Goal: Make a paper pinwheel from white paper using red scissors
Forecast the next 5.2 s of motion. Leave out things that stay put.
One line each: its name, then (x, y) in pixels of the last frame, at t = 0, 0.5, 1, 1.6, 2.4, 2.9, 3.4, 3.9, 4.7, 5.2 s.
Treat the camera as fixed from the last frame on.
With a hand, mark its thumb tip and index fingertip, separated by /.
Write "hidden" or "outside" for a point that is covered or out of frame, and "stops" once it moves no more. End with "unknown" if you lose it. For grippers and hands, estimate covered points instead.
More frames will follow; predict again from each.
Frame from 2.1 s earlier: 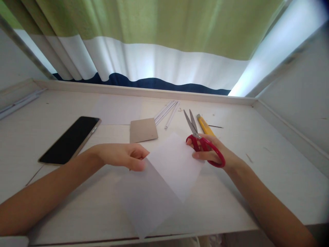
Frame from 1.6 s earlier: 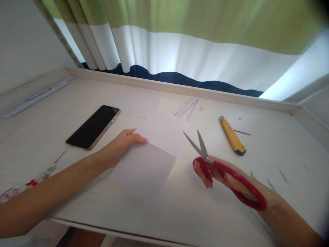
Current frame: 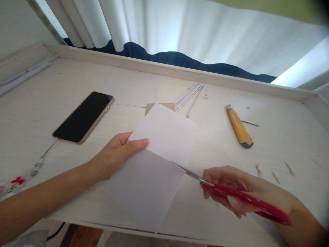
red scissors: (228, 191) (228, 192) (228, 192) (229, 191) (229, 191) (228, 190) (229, 192) (234, 191) (228, 208) (230, 205)
white paper sheet: (154, 158) (154, 160) (154, 160) (154, 161) (155, 162) (155, 162) (155, 163) (156, 163) (161, 176) (163, 176)
right hand: (228, 204)/(207, 200) (227, 205)/(206, 200) (223, 202)/(206, 202) (220, 197)/(208, 201) (220, 201)/(210, 200) (228, 202)/(210, 203) (223, 204)/(211, 203) (232, 198)/(213, 201) outside/(219, 214) outside/(207, 213)

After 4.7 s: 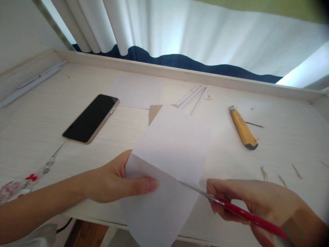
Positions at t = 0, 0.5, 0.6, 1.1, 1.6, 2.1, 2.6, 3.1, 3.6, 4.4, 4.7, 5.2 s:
red scissors: (231, 208) (234, 205) (234, 205) (230, 204) (226, 204) (225, 203) (223, 202) (223, 201) (223, 202) (218, 207) (218, 209) (215, 205)
white paper sheet: (166, 174) (167, 174) (169, 176) (172, 179) (170, 177) (169, 177) (168, 177) (168, 177) (168, 177) (168, 181) (170, 185) (169, 185)
left hand: (158, 187)/(171, 165) (159, 186)/(173, 168) (160, 188)/(175, 169) (163, 191)/(177, 174) (161, 189)/(177, 168) (161, 191)/(177, 176) (161, 191)/(176, 174) (161, 191)/(176, 175) (161, 194)/(177, 176) (162, 190)/(175, 183) (164, 194)/(181, 189) (164, 194)/(181, 186)
right hand: outside/(222, 214) (277, 246)/(211, 213) outside/(212, 214) (250, 240)/(211, 216) (226, 230)/(206, 214) (223, 227)/(214, 217) (220, 223)/(214, 216) (228, 219)/(217, 215) (221, 222)/(218, 215) (218, 228)/(205, 214) (216, 226)/(198, 216) (213, 216)/(199, 219)

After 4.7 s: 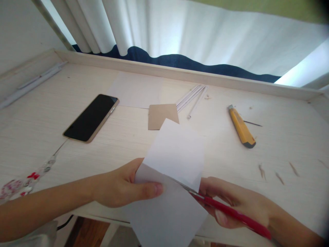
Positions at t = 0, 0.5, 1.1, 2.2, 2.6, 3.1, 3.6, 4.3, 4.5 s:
white paper sheet: (169, 182) (168, 182) (168, 181) (169, 181) (175, 169) (172, 182) (170, 189) stops
left hand: (163, 190)/(179, 185) (163, 191)/(179, 183) (163, 190)/(178, 183) (166, 190)/(177, 186) (161, 176)/(152, 125) (161, 188)/(169, 168) (160, 198)/(168, 177) (157, 199)/(169, 178) (157, 198)/(170, 178)
right hand: (213, 220)/(196, 212) (210, 211)/(198, 215) (207, 213)/(205, 217) (202, 216)/(200, 213) (210, 214)/(211, 215) (215, 216)/(214, 221) (216, 221)/(217, 222) (215, 222)/(211, 224) (214, 221)/(213, 223)

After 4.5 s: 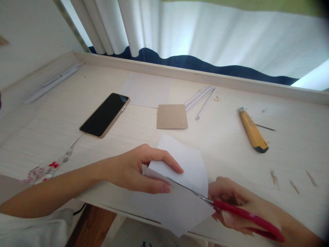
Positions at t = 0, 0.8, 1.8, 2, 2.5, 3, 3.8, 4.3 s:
red scissors: (223, 206) (218, 213) (213, 214) (211, 212) (210, 212) (210, 213) (209, 215) (208, 216)
white paper sheet: (177, 185) (177, 188) (176, 193) stops
left hand: (167, 192)/(179, 175) (169, 200)/(183, 182) (170, 205)/(183, 187) (169, 204)/(182, 186) (170, 201)/(183, 186) (168, 202)/(182, 185) stops
right hand: (224, 220)/(222, 224) (219, 231)/(200, 222) (212, 231)/(198, 220) (211, 231)/(204, 223) (207, 229)/(193, 220) (209, 230)/(189, 221) (209, 234)/(204, 228) (208, 234)/(195, 225)

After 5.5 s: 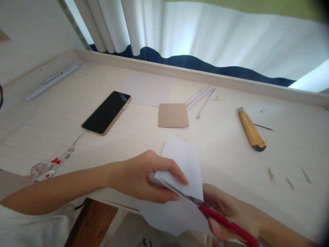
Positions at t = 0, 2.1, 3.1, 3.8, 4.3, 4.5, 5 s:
red scissors: (207, 211) hidden (208, 212) (239, 143) (234, 143) (228, 146) (231, 151)
white paper sheet: (178, 187) (179, 189) (180, 189) (162, 100) (171, 117) (180, 131) (191, 144)
left hand: (174, 202)/(186, 187) (174, 205)/(186, 191) (174, 202)/(186, 187) (166, 134)/(167, 116) (164, 122)/(147, 93) (173, 135)/(163, 106) (181, 150)/(174, 119)

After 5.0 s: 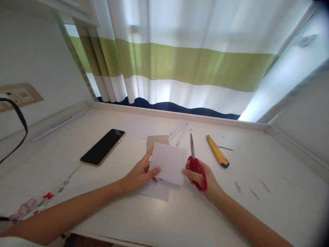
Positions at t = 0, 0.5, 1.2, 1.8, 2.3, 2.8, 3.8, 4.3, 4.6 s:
red scissors: (196, 167) (198, 168) (205, 166) (212, 162) (212, 161) (204, 164) (186, 175) (203, 170) (211, 166)
white paper sheet: (168, 164) (168, 168) (175, 177) (179, 178) (182, 179) (182, 195) (182, 195) (176, 169) (180, 169)
left hand: (161, 170)/(157, 148) (150, 160)/(152, 141) (155, 170)/(160, 160) (158, 176)/(161, 160) (157, 182)/(163, 170) (159, 191)/(165, 175) (161, 186)/(166, 171) stops
right hand: (182, 171)/(186, 167) (187, 172)/(191, 170) (190, 167)/(197, 165) (195, 163)/(202, 161) (196, 160)/(202, 159) (190, 166)/(196, 164) (187, 178)/(185, 175) (190, 165)/(196, 164) (195, 164)/(202, 161)

